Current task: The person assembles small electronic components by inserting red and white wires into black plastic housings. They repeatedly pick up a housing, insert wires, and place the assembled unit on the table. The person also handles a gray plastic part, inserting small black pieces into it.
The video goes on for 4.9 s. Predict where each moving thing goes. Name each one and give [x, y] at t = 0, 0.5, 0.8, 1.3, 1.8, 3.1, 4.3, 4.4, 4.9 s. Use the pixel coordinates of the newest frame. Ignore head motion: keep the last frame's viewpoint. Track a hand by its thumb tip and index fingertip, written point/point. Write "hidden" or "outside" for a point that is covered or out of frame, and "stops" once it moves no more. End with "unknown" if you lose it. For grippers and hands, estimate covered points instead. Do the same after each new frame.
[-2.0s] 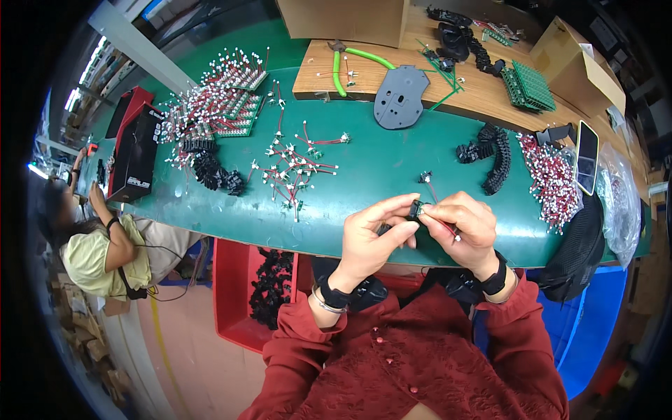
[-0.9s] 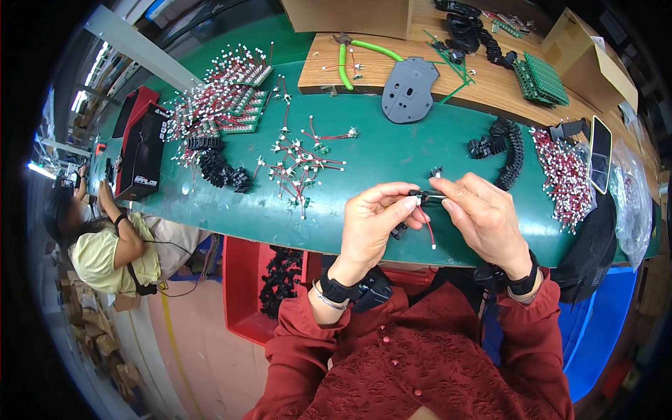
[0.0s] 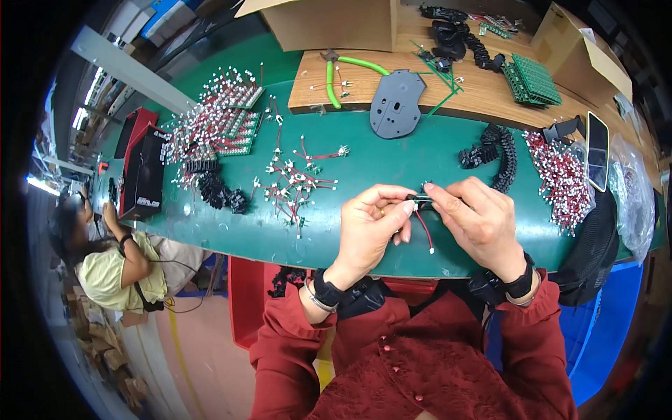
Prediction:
metal tweezers: [426, 198] [431, 203] [428, 206] [427, 210] [426, 212] [442, 223] [430, 243] [421, 255] [284, 211]
black housing with red wire: [414, 202] [412, 207] [413, 209] [413, 212] [408, 213] [423, 223] [425, 189] stops
black plastic housing: hidden hidden hidden hidden hidden [395, 233] [405, 236] [405, 244] [283, 264]
loose bunch of red and white wires: [293, 185] [293, 185] [293, 185] [293, 185] [293, 185] [293, 185] [293, 185] [293, 185] [300, 164]
left hand: [410, 206]/[412, 196] [406, 211]/[407, 202] [407, 211]/[409, 203] [409, 216]/[409, 205] [404, 213]/[405, 205] [416, 226]/[420, 214] [404, 239]/[408, 193] [394, 242]/[403, 209] [275, 262]/[279, 238]
right hand: [442, 206]/[434, 192] [448, 210]/[439, 194] [449, 213]/[437, 196] [442, 217]/[434, 202] [440, 216]/[437, 206] [436, 229]/[442, 217] [420, 253]/[408, 227] [410, 260]/[396, 233] [291, 216]/[277, 204]

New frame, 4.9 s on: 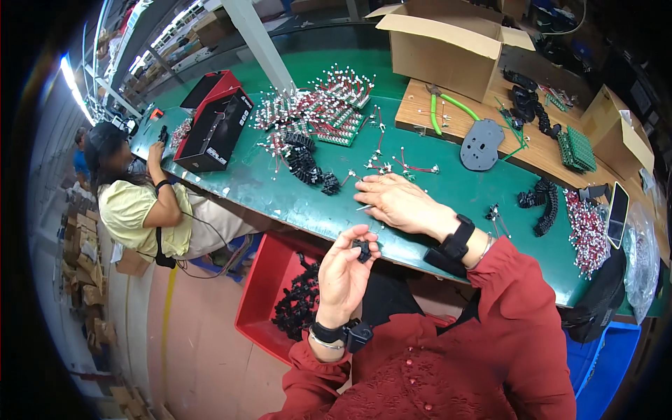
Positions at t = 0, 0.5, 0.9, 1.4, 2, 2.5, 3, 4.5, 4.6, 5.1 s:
metal tweezers: [366, 207] [453, 205] [424, 198] [473, 189] [478, 227] [501, 214] [492, 222] [482, 241] [483, 241] hidden
black plastic housing: [361, 250] [401, 246] [406, 240] [419, 234] [437, 226] [451, 227] [452, 232] [449, 235] stops
red wire with small switch board: hidden hidden hidden [453, 196] [464, 207] [474, 216] [478, 221] [477, 235] stops
loose bunch of red and white wires: [391, 171] [407, 183] stops
left hand: [355, 246]/[363, 227] [403, 248]/[408, 232] [407, 242]/[410, 226] [432, 218]/[435, 207] [451, 231]/[449, 209] [450, 234]/[455, 213] [445, 236]/[455, 217] [452, 249]/[449, 224] stops
right hand: [373, 213]/[362, 199] [452, 210]/[445, 200] [425, 205]/[419, 195] [459, 203]/[457, 199] [457, 239]/[458, 231] [475, 220]/[473, 214] [473, 228]/[470, 221] [467, 234]/[468, 230] [467, 234]/[469, 230] [462, 241]/[465, 230]

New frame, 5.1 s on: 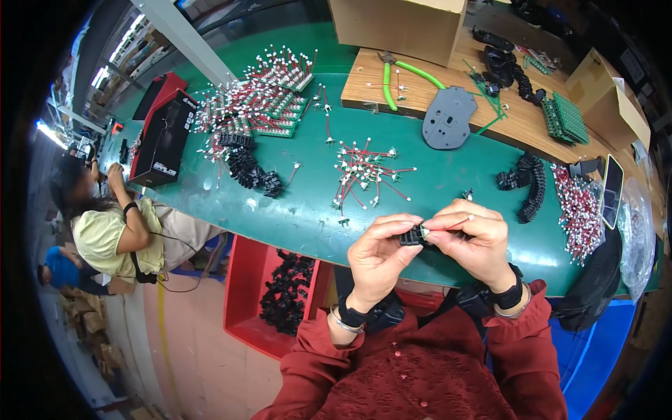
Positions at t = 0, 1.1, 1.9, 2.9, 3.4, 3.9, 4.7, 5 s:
metal tweezers: hidden hidden [470, 249] [447, 221] [446, 220] [440, 229] [442, 231] [439, 234]
black plastic housing: [411, 236] [412, 234] [418, 228] [428, 228] [430, 230] [430, 231] [433, 235] [429, 238]
red wire with small switch board: [445, 227] [444, 225] [450, 232] [418, 250] [425, 251] [430, 253] [434, 259] [434, 260]
left hand: [419, 250]/[409, 227] [419, 246]/[411, 223] [422, 241]/[412, 213] [420, 229]/[427, 215] [423, 233]/[428, 220] [427, 233]/[430, 222] [429, 239]/[432, 227] [427, 240]/[427, 230]
right hand: [429, 240]/[431, 227] [431, 235]/[436, 228] [433, 230]/[440, 226] [454, 230]/[448, 201] [461, 228]/[457, 209] [458, 237]/[452, 218] [458, 240]/[455, 222] [450, 240]/[451, 229]

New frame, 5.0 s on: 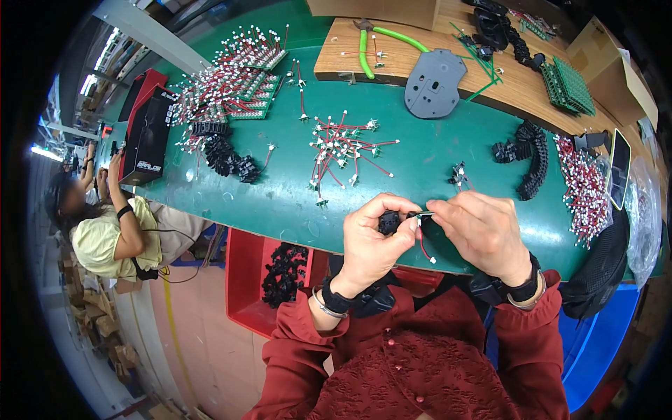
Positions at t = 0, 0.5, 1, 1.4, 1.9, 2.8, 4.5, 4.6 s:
metal tweezers: [426, 214] [447, 204] [456, 205] [456, 204] [453, 214] [475, 172] hidden hidden
black plastic housing: [416, 218] [413, 213] [429, 212] [426, 213] [428, 218] [462, 174] hidden hidden
red wire with small switch board: [422, 243] [418, 237] [445, 232] [430, 242] [435, 246] [450, 189] hidden hidden
black plastic housing: [388, 222] [384, 218] [393, 221] [395, 223] [397, 228] [390, 214] [401, 197] [399, 196]
left hand: [414, 220]/[413, 209] [412, 217]/[412, 206] [422, 218]/[425, 200] [421, 221]/[425, 204] [422, 227]/[424, 214] [387, 208]/[405, 174] [397, 206]/[403, 175] [397, 205]/[403, 174]
right hand: [439, 220]/[439, 208] [459, 210]/[457, 200] [441, 219]/[436, 202] [440, 219]/[440, 206] [445, 223]/[448, 214] [477, 180]/[483, 177] [433, 164]/[430, 165] [432, 166]/[429, 168]

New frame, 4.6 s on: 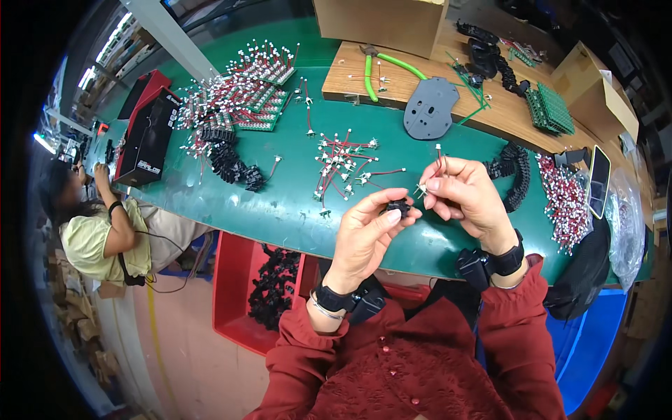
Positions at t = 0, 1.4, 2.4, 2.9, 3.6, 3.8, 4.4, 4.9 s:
metal tweezers: hidden hidden hidden [422, 227] [426, 236] [429, 229] [436, 210] [430, 216]
black plastic housing: [398, 208] [397, 214] [396, 208] [399, 210] [408, 210] [415, 208] [420, 212] [419, 218]
red wire with small switch board: [432, 173] [422, 201] [410, 208] [411, 217] [421, 231] [428, 227] [432, 232] [430, 236]
left hand: [396, 216]/[401, 189] [383, 211]/[400, 195] [388, 206]/[395, 188] [393, 205]/[395, 190] [402, 201]/[411, 194] [404, 205]/[412, 194] [409, 213]/[415, 202] [414, 220]/[416, 209]
right hand: [429, 181]/[425, 182] [418, 202]/[413, 194] [412, 206]/[408, 195] [417, 209]/[413, 199] [429, 218]/[422, 211] [442, 218]/[444, 195] [446, 215]/[441, 193] [445, 220]/[437, 203]

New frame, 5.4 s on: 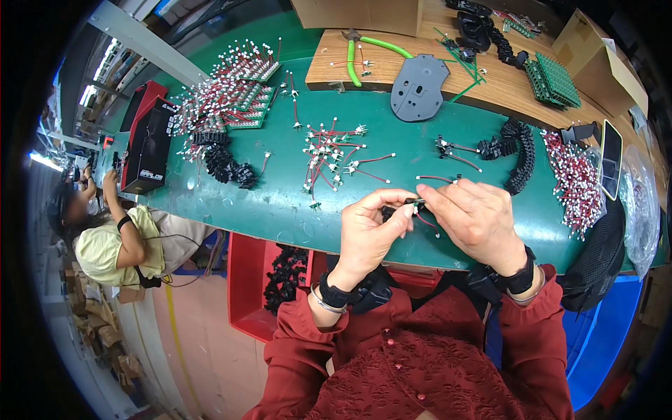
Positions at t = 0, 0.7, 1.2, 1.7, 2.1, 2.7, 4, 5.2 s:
metal tweezers: [421, 202] [420, 212] [443, 188] [467, 163] [431, 165] [377, 169] hidden hidden
black plastic housing: [414, 205] [411, 214] [412, 196] [451, 184] hidden hidden hidden hidden
red wire with small switch board: [426, 222] [425, 228] [426, 215] [455, 200] hidden hidden hidden hidden
black plastic housing: [387, 213] [388, 220] [406, 205] [423, 191] [377, 212] [350, 229] [403, 208] [400, 216]
red wire with small switch board: hidden hidden hidden hidden [366, 162] [359, 173] [440, 188] [423, 211]
left hand: [410, 210]/[411, 195] [410, 217]/[411, 206] [403, 204]/[408, 192] [440, 189]/[446, 172] [385, 214]/[386, 179] [349, 199]/[365, 192] [418, 219]/[408, 166] [415, 223]/[375, 165]
right hand: [440, 208]/[426, 191] [432, 215]/[426, 202] [464, 187]/[460, 174] [481, 173]/[474, 157] [435, 181]/[431, 162] [381, 175]/[379, 168] [433, 195]/[430, 187] [419, 215]/[415, 205]

